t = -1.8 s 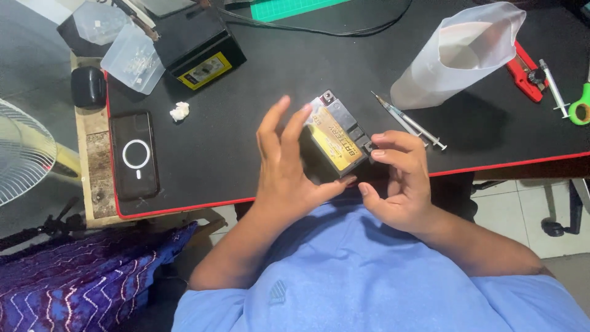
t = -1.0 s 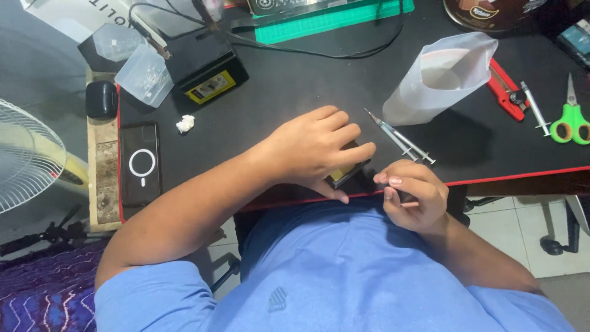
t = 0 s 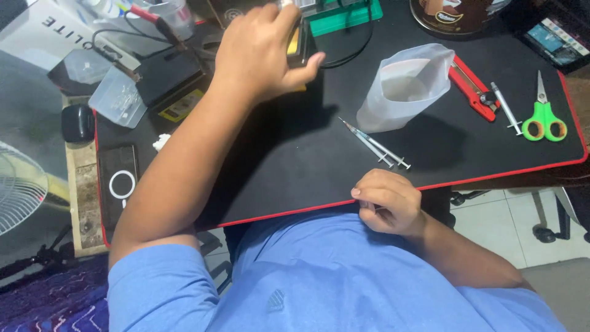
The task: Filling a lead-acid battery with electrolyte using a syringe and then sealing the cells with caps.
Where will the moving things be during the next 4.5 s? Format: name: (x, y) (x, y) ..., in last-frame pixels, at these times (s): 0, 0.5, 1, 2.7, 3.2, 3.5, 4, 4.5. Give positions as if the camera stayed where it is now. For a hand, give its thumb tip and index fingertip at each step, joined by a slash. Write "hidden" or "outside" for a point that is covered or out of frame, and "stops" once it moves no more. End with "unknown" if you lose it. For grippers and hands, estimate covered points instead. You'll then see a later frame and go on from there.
small battery with gold label: (293, 51) (318, 129) (352, 202) hidden hidden (288, 37) stops
left hand: (318, 56)/(295, 16) (344, 151)/(311, 104) (377, 232)/(355, 165) unknown
right hand: (363, 192)/(354, 193) (345, 193)/(371, 167) (328, 221)/(373, 149) (348, 194)/(346, 189) (348, 192)/(345, 186) (348, 190)/(346, 185) (360, 196)/(359, 190) (488, 159)/(505, 151)

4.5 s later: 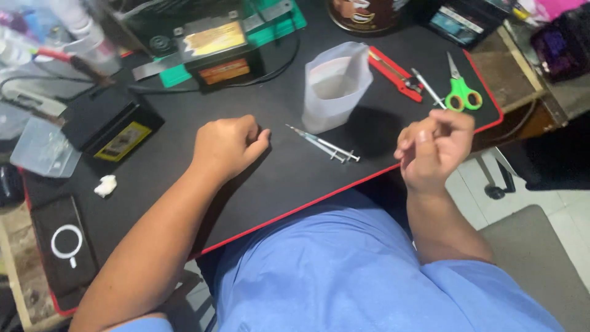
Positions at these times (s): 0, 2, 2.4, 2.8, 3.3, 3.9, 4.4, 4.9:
black battery with six open cells: (562, 48) hidden (438, 144) (280, 194) (258, 202) (248, 191) (250, 185) (245, 177)
left hand: (264, 131)/(247, 143) (256, 131)/(245, 141) (259, 174)/(236, 161) (266, 258)/(230, 166) (267, 222)/(236, 183) (266, 219)/(224, 189) (281, 232)/(235, 211) (233, 206)/(204, 179)

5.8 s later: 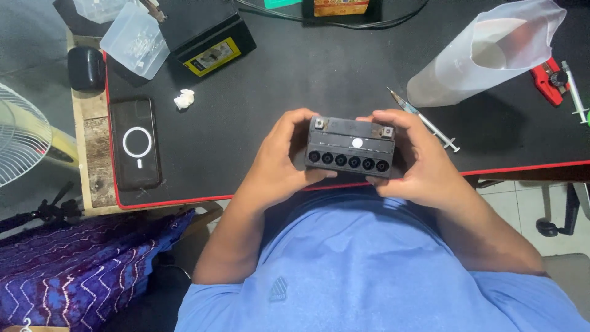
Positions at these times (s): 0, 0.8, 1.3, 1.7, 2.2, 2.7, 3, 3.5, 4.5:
black battery with six open cells: (350, 146) (350, 141) (359, 137) stops
thin syringe with dark needle: (429, 126) (429, 126) (427, 127) (458, 125) (441, 121) (425, 117) stops
thin syringe with brownish tip: (403, 104) (403, 104) (403, 104) (403, 104) (403, 104) (411, 133) (423, 122) (375, 149) (330, 157)
left hand: (336, 174)/(319, 118) (342, 176)/(314, 124) (350, 168)/(324, 119) stops
right hand: (364, 182)/(373, 114) (414, 184)/(415, 135) (449, 157)/(452, 146) (477, 146)/(482, 146) (468, 138)/(471, 134) (433, 150)/(427, 136) (468, 142)/(462, 140) (438, 143)/(440, 151) (401, 170)/(386, 161)

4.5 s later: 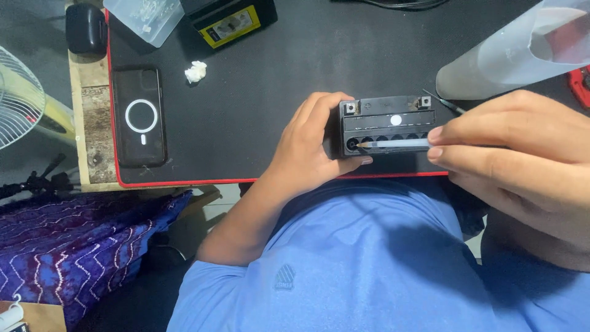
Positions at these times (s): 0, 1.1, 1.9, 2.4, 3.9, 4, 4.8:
thin syringe with brownish tip: (398, 144) (369, 143) (375, 139) (379, 153) (375, 138) stops
left hand: (370, 161)/(351, 104) (360, 147)/(359, 120) (358, 148)/(355, 120) (315, 142)/(332, 97) (338, 71)/(357, 71) (359, 56)/(369, 68) (367, 74)/(372, 69)
right hand: (444, 164)/(425, 153) (378, 136)/(381, 139) (391, 120)/(401, 117) (399, 126)/(416, 115) (429, 144)/(432, 111) (424, 148)/(424, 101) (380, 159)/(403, 100)

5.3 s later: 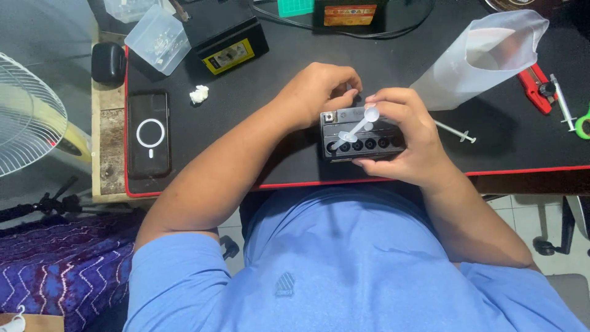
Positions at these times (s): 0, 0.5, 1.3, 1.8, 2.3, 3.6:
thin syringe with brownish tip: (348, 136) (348, 136) (348, 136) (345, 137) (340, 141) (549, 31)
right hand: (354, 157)/(372, 109) (352, 156)/(365, 109) (357, 157)/(368, 109) (342, 154)/(375, 99) (344, 151)/(384, 106) outside

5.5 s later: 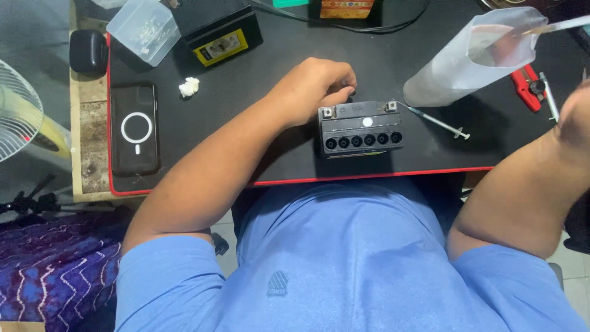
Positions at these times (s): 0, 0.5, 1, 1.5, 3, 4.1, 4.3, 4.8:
thin syringe with brownish tip: (558, 26) (389, 130) (340, 132) (329, 135) (343, 125) stops
left hand: (349, 90)/(349, 92) (351, 90)/(349, 91) (350, 91)/(350, 88) (348, 87)/(349, 85) (333, 147)/(342, 130) stops
right hand: (584, 43)/(550, 39) (411, 125)/(434, 123) (348, 126)/(358, 120) (334, 134)/(336, 124) (344, 114)/(358, 107) (360, 97)/(390, 84) (356, 98)/(383, 83) (362, 99)/(385, 81)

